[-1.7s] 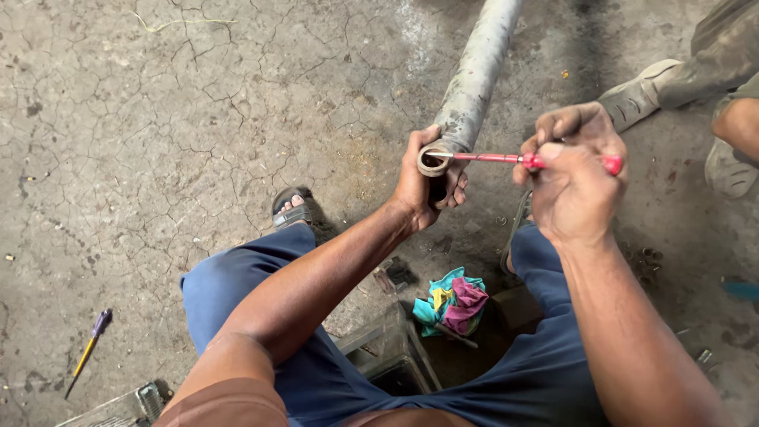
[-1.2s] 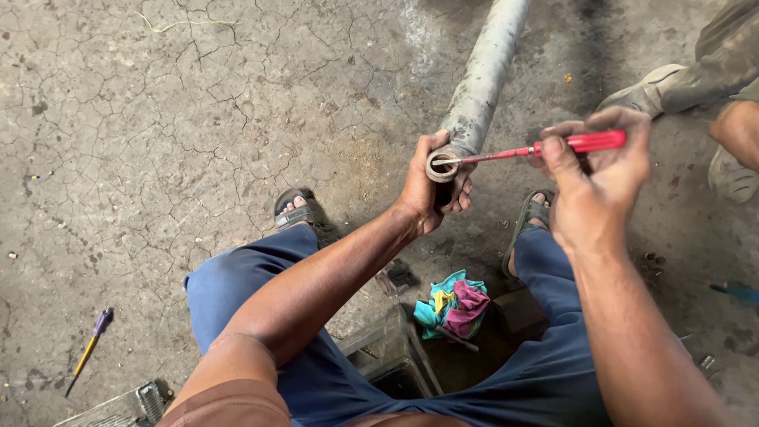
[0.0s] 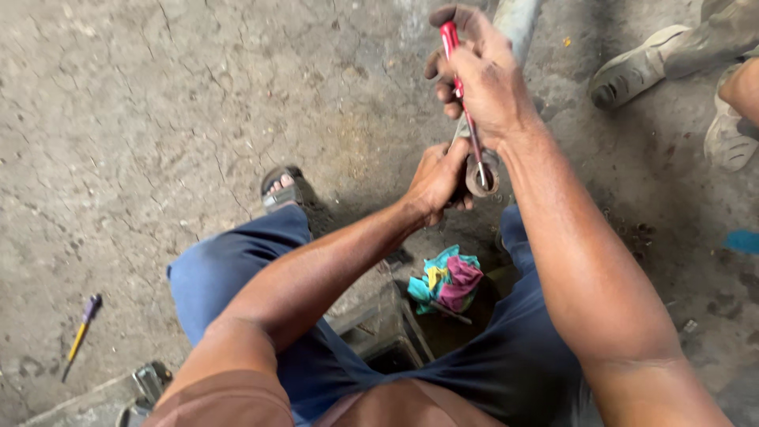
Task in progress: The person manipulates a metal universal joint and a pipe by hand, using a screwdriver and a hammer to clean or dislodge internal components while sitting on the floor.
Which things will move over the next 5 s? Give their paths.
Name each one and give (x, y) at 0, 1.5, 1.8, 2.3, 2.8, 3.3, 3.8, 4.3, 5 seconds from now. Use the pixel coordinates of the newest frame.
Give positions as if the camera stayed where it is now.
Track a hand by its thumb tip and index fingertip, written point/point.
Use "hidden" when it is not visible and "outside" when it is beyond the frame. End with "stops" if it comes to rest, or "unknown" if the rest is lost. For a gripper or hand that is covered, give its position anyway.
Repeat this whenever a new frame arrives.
grey metal drive shaft pipe: (510, 36) (490, 87) (486, 82) (520, 6) (511, 33) (513, 46) (497, 46) (502, 39) (519, 40)
red screwdriver: (465, 104) (477, 224) (495, 204) (598, 200) (670, 186) (507, 203) (524, 175) (513, 180) (498, 198)
left hand: (468, 136)/(475, 167) (466, 134)/(468, 171) (456, 117)/(472, 156) (470, 98)/(491, 147) (472, 98)/(490, 151) (481, 106)/(499, 151) (458, 103)/(488, 142) (458, 99)/(487, 143) (494, 110)/(516, 143)
right hand: (445, 55)/(440, 24) (463, 334)/(479, 318) (509, 268)/(497, 260) (625, 174)/(629, 154) (708, 234)/(723, 223) (488, 267)/(488, 278) (578, 239)/(595, 238) (533, 253)/(542, 248) (435, 262)/(439, 264)

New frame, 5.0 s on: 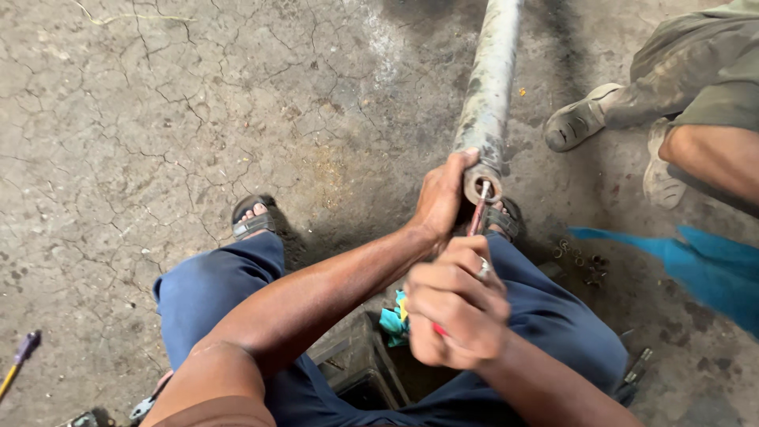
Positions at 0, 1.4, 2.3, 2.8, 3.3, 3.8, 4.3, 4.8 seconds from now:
grey metal drive shaft pipe: (491, 85) (469, 117) (441, 134) (439, 106) (450, 105) (462, 89) (463, 99) (385, 165)
red screwdriver: (474, 231) (420, 172) (492, 187) (497, 182) (500, 215) (580, 228) (615, 181) (544, 156)
left hand: (468, 147)/(487, 178) (382, 175)/(388, 181) (432, 171)/(427, 185) (408, 144)/(423, 185) (415, 142)/(434, 182) (428, 146)/(440, 175) (435, 143)/(450, 180) (390, 217)/(380, 227)
right hand: (414, 293)/(417, 295) (398, 164)/(402, 174) (511, 145)/(509, 154) (517, 159)/(523, 179) (509, 228)/(534, 222) (555, 236)/(564, 238) (627, 220)/(626, 213) (579, 179)/(567, 184)

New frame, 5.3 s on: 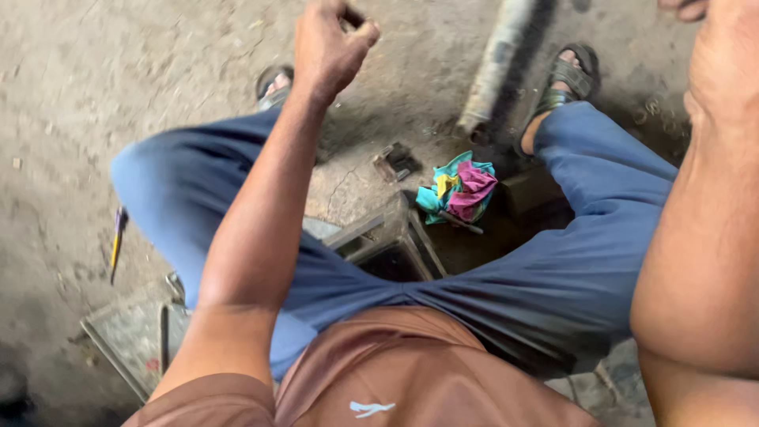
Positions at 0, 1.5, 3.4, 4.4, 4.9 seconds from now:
teal, pink and yellow rag: (457, 189) (457, 189) (319, 62) (247, 296) (220, 385)
left hand: (369, 33)/(357, 26) (360, 110)/(362, 56) (356, 59)/(337, 28) (361, 147)/(369, 128) (316, 193)/(320, 171)
right hand: (649, 10)/outside (403, 166)/(407, 166) outside (356, 157)/(364, 144) (292, 228)/(277, 189)

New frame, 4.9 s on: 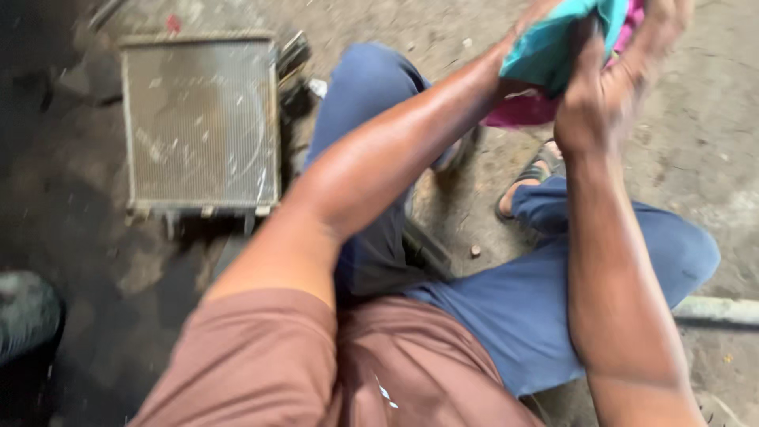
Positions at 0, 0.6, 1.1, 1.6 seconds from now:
teal, pink and yellow rag: (560, 59) (512, 249) (564, 220) (524, 181)
rectangular car radiator: (200, 125) (200, 125) (242, 109) (200, 149)
left hand: (577, 64)/(587, 55) (286, 32)/(289, 38) (260, 71)/(251, 53) (165, 142)/(163, 131)
right hand: (587, 54)/(639, 8) (497, 254)/(506, 236) (553, 230)/(557, 217) (510, 195)/(515, 179)

